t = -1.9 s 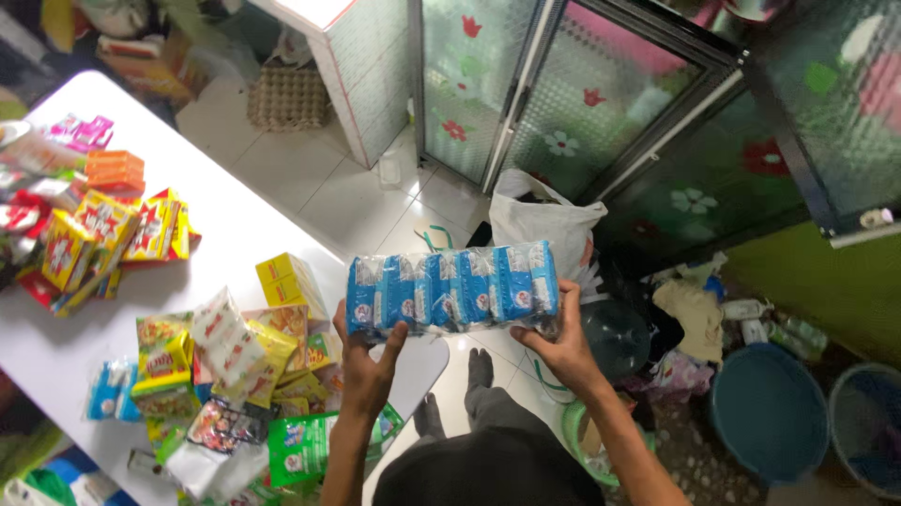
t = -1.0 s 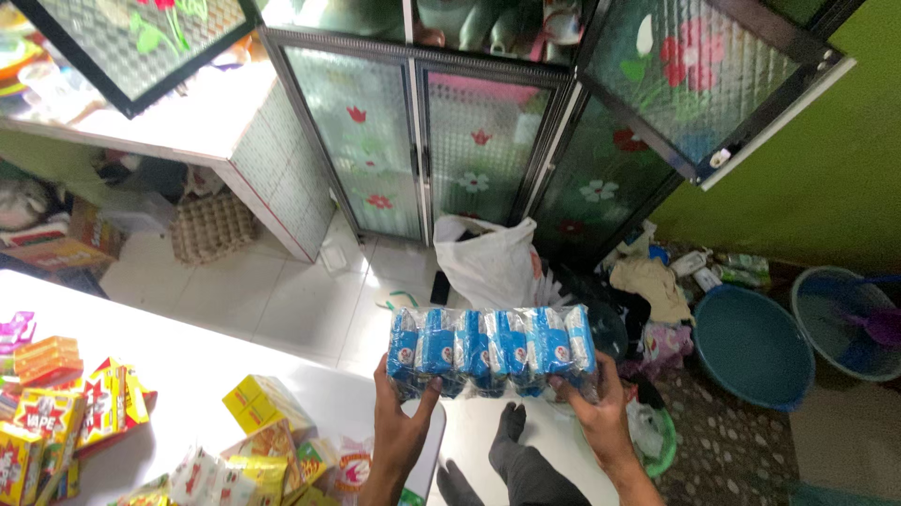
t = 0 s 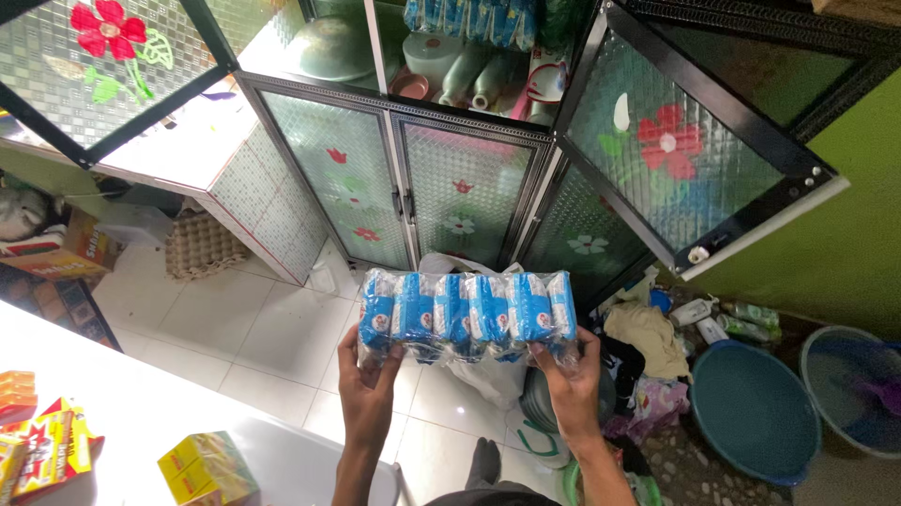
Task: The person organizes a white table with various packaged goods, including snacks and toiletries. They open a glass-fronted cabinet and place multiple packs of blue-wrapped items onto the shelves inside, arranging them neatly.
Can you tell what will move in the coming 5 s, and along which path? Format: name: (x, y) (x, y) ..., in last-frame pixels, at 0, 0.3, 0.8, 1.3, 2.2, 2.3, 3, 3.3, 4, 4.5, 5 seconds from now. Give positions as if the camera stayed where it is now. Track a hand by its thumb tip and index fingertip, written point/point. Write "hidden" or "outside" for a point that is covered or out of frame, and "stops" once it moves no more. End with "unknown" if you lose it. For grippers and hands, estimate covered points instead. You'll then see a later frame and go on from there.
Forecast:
large plastic-wrapped pack of blue packets: (467, 312) (471, 281) (459, 247) (441, 192) (463, 207) (466, 216) (455, 194) (439, 150) (464, 45) (476, 3) outside
left hand: (397, 350)/(370, 322) (406, 319)/(373, 297) (401, 285)/(369, 265) (382, 213)/(356, 196) (407, 240)/(379, 225) (411, 253)/(382, 238) (402, 233)/(370, 213) (385, 183)/(355, 163) (410, 74)/(387, 45) (427, 36)/(401, 4) (423, 35)/(397, 5)
right hand: (538, 346)/(562, 330) (545, 314)/(561, 300) (530, 274)/(544, 261) (506, 225)/(523, 216) (530, 233)/(547, 220) (534, 239)/(549, 226) (526, 217)/(541, 205) (505, 173)/(522, 162) (513, 89)/(542, 67) (513, 46)/(549, 22) (498, 38)/(532, 16)

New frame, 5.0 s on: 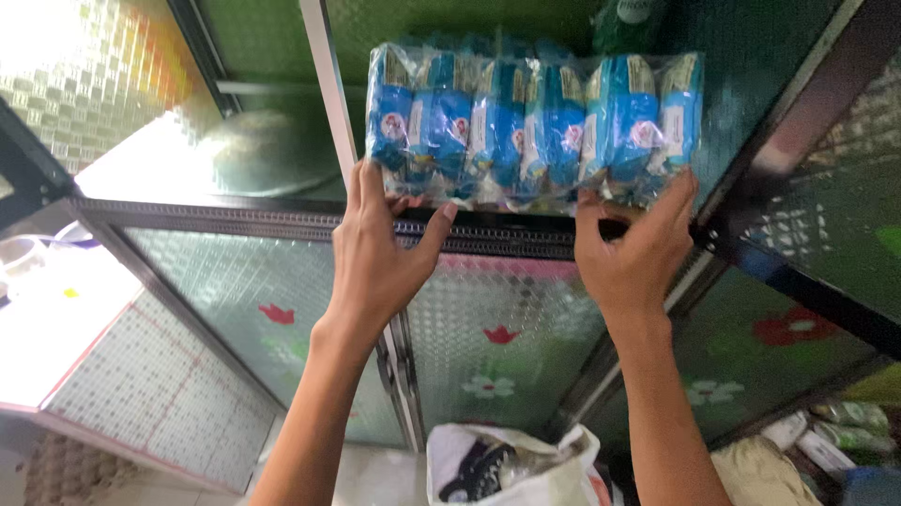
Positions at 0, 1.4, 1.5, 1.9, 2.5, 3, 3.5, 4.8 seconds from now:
large plastic-wrapped pack of blue packets: (534, 126) (524, 114) (524, 112) (515, 45) outside outside outside outside
left hand: (448, 202)/(389, 149) (452, 172)/(390, 123) (455, 172)/(390, 125) (461, 114)/(390, 71) (450, 38)/outside outside outside (441, 23)/outside
right hand: (586, 189)/(672, 154) (581, 166)/(635, 143) (581, 161)/(635, 133) (568, 97)/(623, 62) (556, 12)/outside (555, 15)/outside (563, 10)/outside (533, 36)/outside

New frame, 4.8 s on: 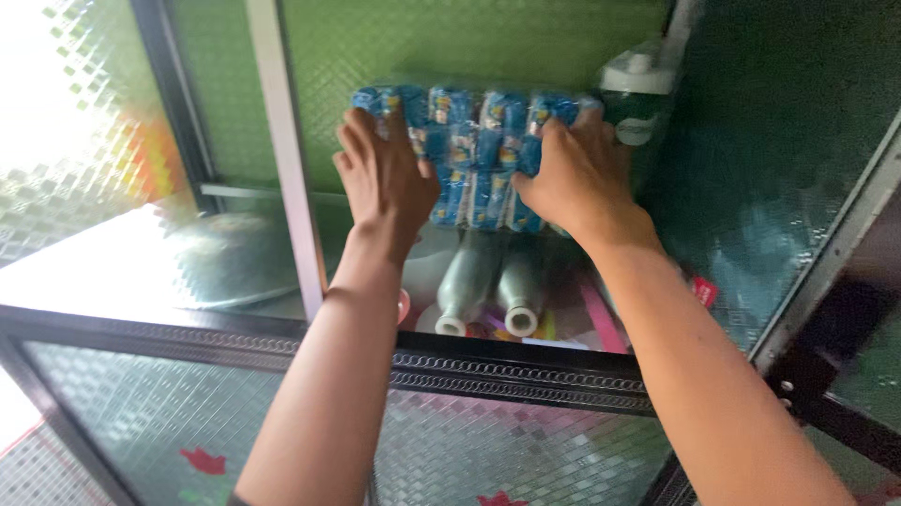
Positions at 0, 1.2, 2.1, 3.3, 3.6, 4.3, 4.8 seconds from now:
left hand: (420, 165)/(386, 106) (424, 179)/(421, 120) (427, 141)/(384, 90) (391, 204)/(351, 122) (395, 214)/(346, 128) (397, 224)/(343, 143) (414, 206)/(358, 138)
right hand: (520, 181)/(545, 129) (522, 190)/(562, 145) (480, 177)/(501, 117) (595, 205)/(601, 203) (594, 204)/(601, 201) (594, 228)/(605, 212) (591, 204)/(613, 171)

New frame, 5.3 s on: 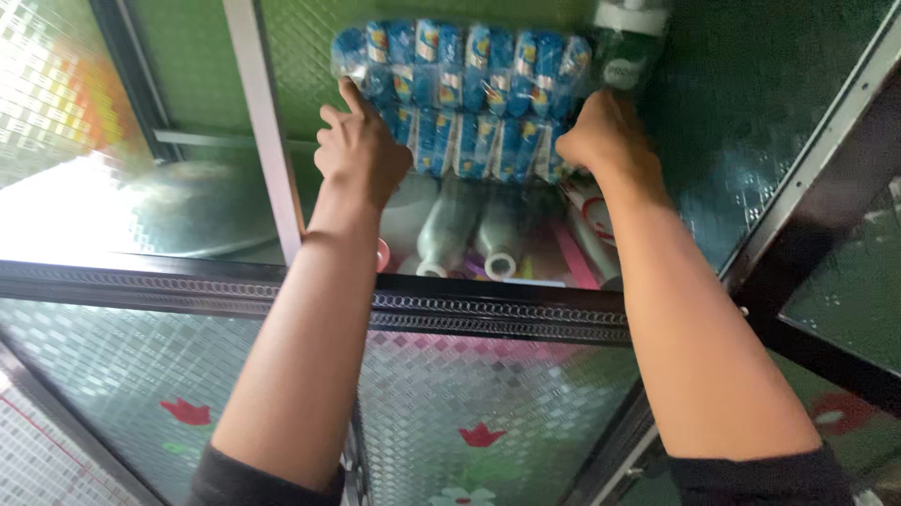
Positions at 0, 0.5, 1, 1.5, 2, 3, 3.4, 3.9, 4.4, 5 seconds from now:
large plastic-wrapped pack of blue packets: (460, 67) (464, 45) (464, 41) (459, 37) (437, 42) stops
left hand: (389, 152)/(332, 75) (405, 133)/(402, 39) (450, 117)/(408, 31) (491, 177)/(440, 108) (465, 203)/(421, 147) (428, 218)/(403, 182) (441, 238)/(413, 196) (447, 225)/(414, 183) (448, 232)/(419, 194) (439, 253)/(429, 245)
right hand: (573, 145)/(589, 120) (524, 94)/(549, 40) (469, 113)/(470, 44) (460, 111)/(476, 60) (473, 138)/(515, 66) (462, 222)/(491, 167) (453, 230)/(490, 188) (474, 224)/(515, 189) (489, 218)/(515, 195) (508, 238)/(522, 236)

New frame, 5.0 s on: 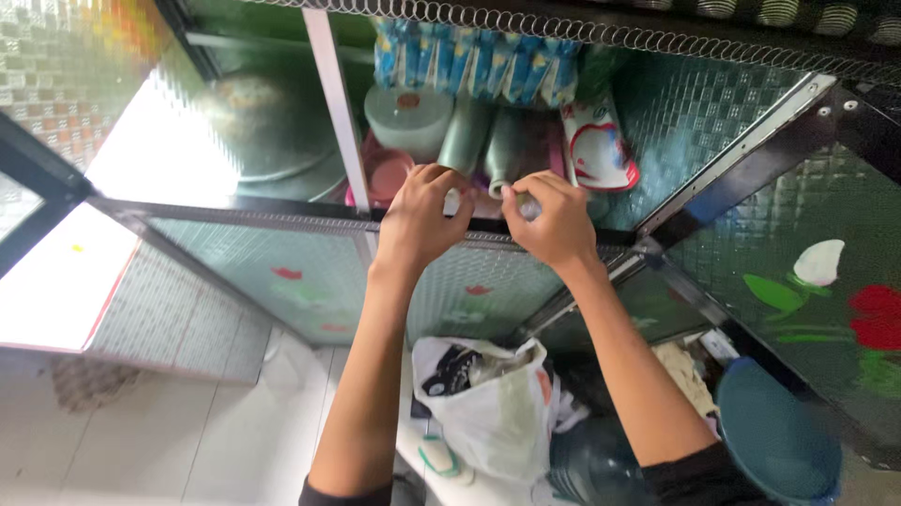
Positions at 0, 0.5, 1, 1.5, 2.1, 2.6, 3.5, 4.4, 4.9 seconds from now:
left hand: (469, 198)/(464, 191) (510, 255)/(504, 244) (648, 432)/(638, 418) outside outside outside outside outside outside
right hand: (508, 191)/(516, 189) (532, 263)/(539, 265) (663, 427)/(647, 436) outside outside outside outside outside outside

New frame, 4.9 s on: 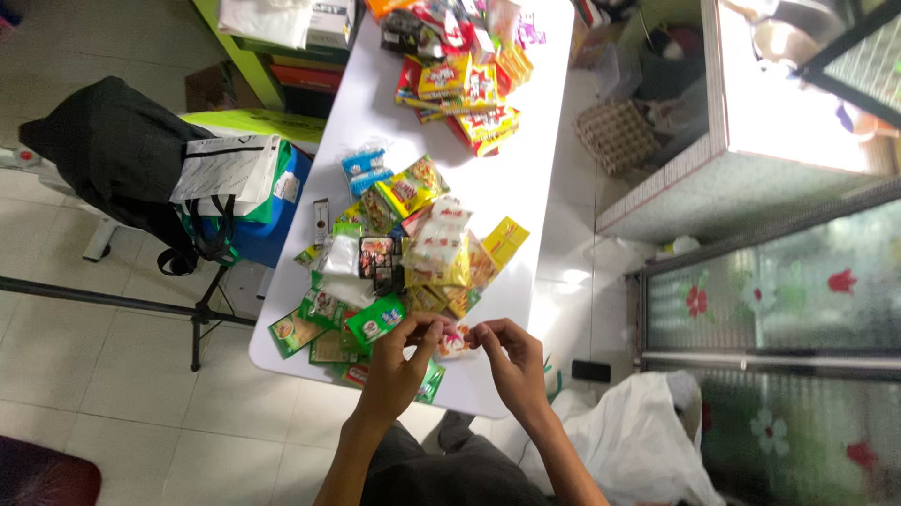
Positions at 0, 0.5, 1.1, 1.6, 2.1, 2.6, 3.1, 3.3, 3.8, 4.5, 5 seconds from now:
smaller plastic-wrapped pack of blue packets: (366, 170) (366, 170) (366, 170) (366, 170) (366, 170) (373, 185) (373, 187) (371, 171) (386, 148) (399, 136) (401, 184)
narrow black-and-white sachet: (321, 218) (321, 218) (321, 218) (321, 218) (321, 218) (321, 218) (321, 218) (321, 218) (321, 218) (352, 216) (347, 218)
left hand: (439, 327)/(448, 326) (440, 326)/(446, 325) (366, 274)/(377, 272) (330, 207)/(338, 211) (352, 195)/(357, 199) (372, 217)/(360, 209) (369, 217)/(363, 219) (366, 205)/(357, 206) (362, 186)/(358, 187) (355, 234)/(355, 231) (340, 226)/(346, 231)
right hand: (480, 331)/(472, 333) (490, 317)/(489, 310) (422, 277)/(424, 273) (377, 216)/(375, 211) (373, 182)/(377, 178) (384, 200)/(400, 178) (396, 190)/(405, 193) (396, 180)/(402, 182) (408, 169)/(412, 173) (423, 168)/(421, 169) (430, 202)/(427, 201)

